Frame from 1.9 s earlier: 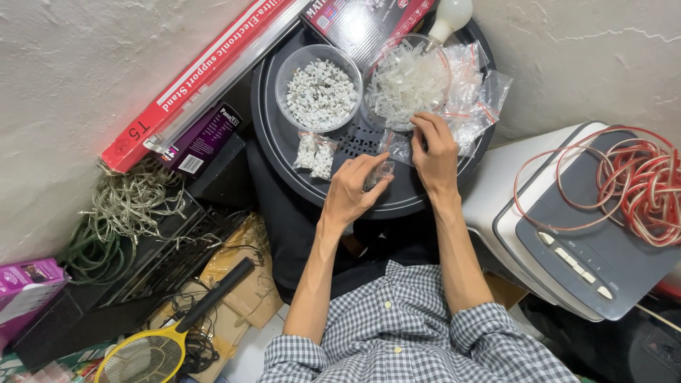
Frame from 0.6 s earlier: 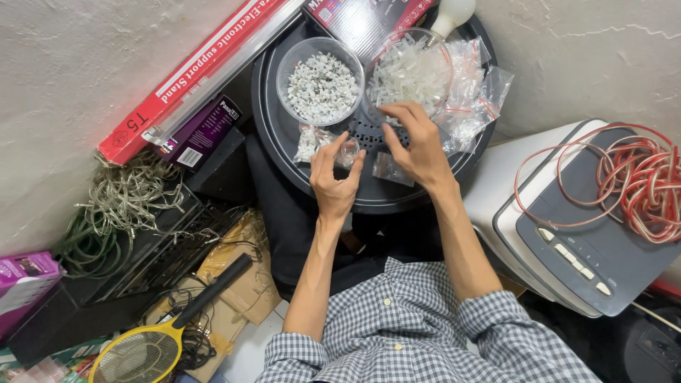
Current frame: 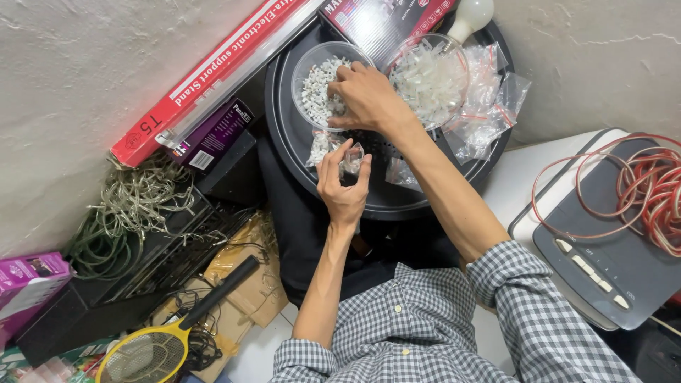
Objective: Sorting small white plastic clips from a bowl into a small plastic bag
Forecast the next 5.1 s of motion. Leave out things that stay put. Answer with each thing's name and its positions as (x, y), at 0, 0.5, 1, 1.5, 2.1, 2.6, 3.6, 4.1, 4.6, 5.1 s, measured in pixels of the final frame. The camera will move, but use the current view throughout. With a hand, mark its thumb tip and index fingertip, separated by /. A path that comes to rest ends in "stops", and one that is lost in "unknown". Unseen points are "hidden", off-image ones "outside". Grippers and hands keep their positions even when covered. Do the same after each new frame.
small empty clear zip bag: (402, 173) (402, 173) (402, 173) (402, 173) (402, 171) (481, 121) hidden hidden hidden hidden
right hand: (330, 123)/(334, 94) (334, 103)/(331, 95) (330, 114)/(331, 90) (332, 118)/(331, 98) (407, 175)/(405, 166) (475, 109)/(481, 107) (338, 121)/(342, 94) (346, 105)/(336, 96) (338, 97)/(331, 87) (329, 89)/(331, 82)

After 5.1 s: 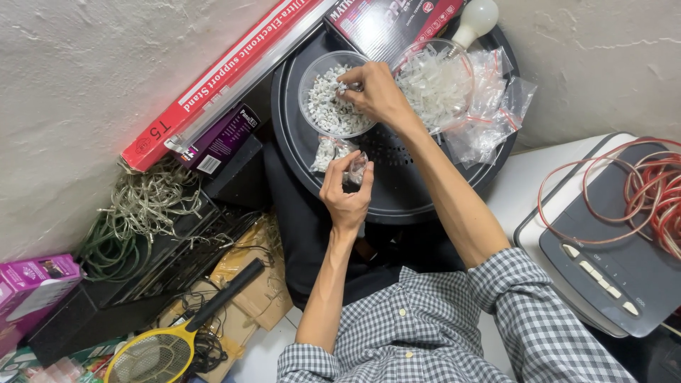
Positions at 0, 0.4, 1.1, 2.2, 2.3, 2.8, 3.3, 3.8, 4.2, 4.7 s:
small clear zip bag: (356, 168) (357, 168) (357, 169) (363, 167) (364, 166) (363, 168) (383, 172) (386, 177) (387, 177) (396, 180)
handful of small white clips: (347, 87) (346, 85) (347, 83) (426, 166) (427, 166) (431, 165) (424, 173) (428, 177) (430, 177) (453, 170)
left hand: (367, 163)/(359, 154) (367, 162)/(359, 155) (368, 163)/(359, 155) (376, 160)/(366, 151) (377, 160)/(368, 151) (375, 160)/(365, 151) (396, 171)/(388, 152) (399, 177)/(394, 156) (401, 178)/(396, 157) (408, 187)/(406, 162)
right hand: (335, 95)/(337, 88) (333, 93)/(336, 84) (337, 87)/(338, 80) (436, 167)/(423, 153) (437, 170)/(422, 152) (464, 158)/(444, 145) (411, 169)/(415, 164) (408, 172)/(412, 169) (416, 171)/(418, 173) (411, 165)/(417, 163)

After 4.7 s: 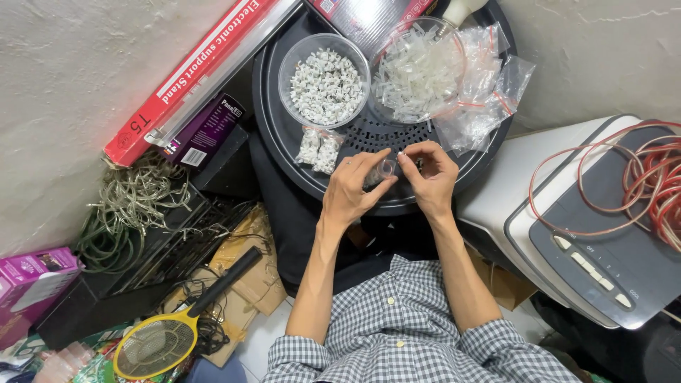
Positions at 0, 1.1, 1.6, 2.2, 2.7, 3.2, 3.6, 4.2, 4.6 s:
small clear zip bag: (381, 170) (382, 169) (383, 166) (385, 167) (394, 153) (394, 159) (383, 161) (369, 163) (382, 169)
left hand: (394, 177)/(390, 152) (388, 173)/(388, 155) (385, 172)/(386, 152) (390, 171)/(384, 145) (392, 172)/(380, 137) (387, 173)/(382, 144) (389, 173)/(380, 141) (386, 169)/(372, 136) (394, 175)/(383, 137)
right hand: (398, 154)/(405, 152) (379, 168)/(377, 177) (370, 172)/(374, 177) (395, 166)/(393, 167) (404, 162)/(397, 163) (412, 156)/(404, 155) (394, 161)/(390, 154) (399, 169)/(405, 152) (406, 163)/(406, 161)

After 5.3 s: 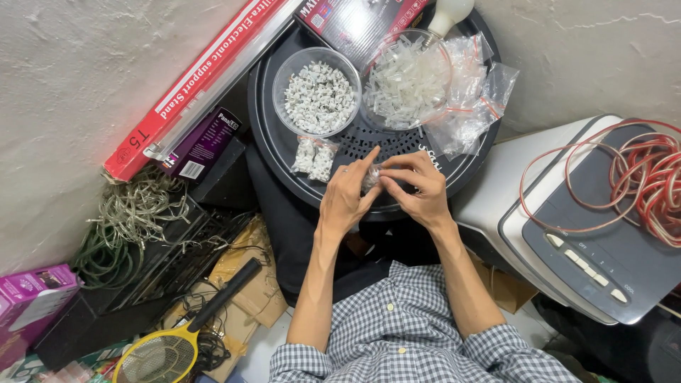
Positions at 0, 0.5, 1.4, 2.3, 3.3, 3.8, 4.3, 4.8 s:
small clear zip bag: (372, 177) (374, 176) (372, 159) (377, 158) (379, 162) (384, 165) stops
left hand: (385, 183)/(379, 148) (387, 180)/(377, 150) (391, 166)/(379, 138) (388, 167)/(379, 134) (390, 169)/(384, 139) (393, 173)/(391, 145) stops
right hand: (381, 174)/(378, 173) (400, 164)/(401, 153) (409, 144)/(412, 139) (435, 148)/(416, 137) (419, 155)/(412, 150) (417, 163)/(412, 160) (424, 159)/(422, 153) (405, 158)/(406, 150)

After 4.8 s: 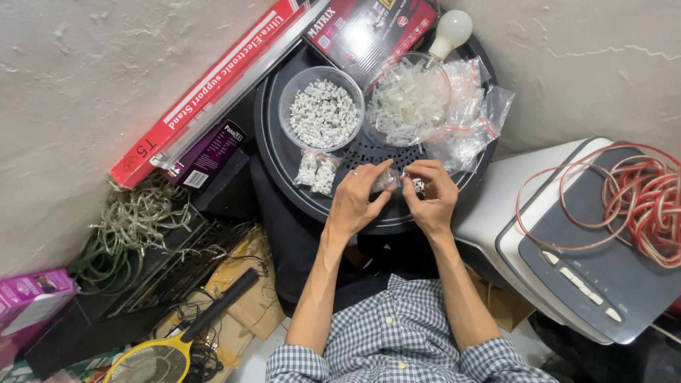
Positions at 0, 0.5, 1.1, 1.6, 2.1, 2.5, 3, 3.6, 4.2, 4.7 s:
right hand: (406, 173)/(407, 166) (403, 171)/(399, 168) (404, 175)/(394, 170) (428, 173)/(416, 164) (411, 179)/(408, 167) (414, 175)/(409, 167) (414, 167)/(415, 162) (428, 168)/(412, 162) (416, 184)/(411, 174) (413, 182)/(412, 170)

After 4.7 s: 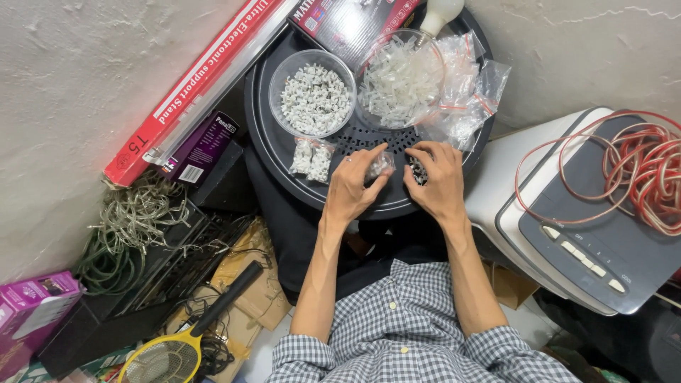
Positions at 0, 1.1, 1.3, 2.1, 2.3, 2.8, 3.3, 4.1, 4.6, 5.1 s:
right hand: (408, 164)/(407, 152) (397, 164)/(404, 150) (390, 163)/(397, 150) (389, 158)/(399, 154) (398, 155)/(406, 151) (393, 157)/(399, 150) (415, 153)/(403, 148) (417, 161)/(401, 156) (412, 169)/(406, 166) (413, 171)/(407, 165)

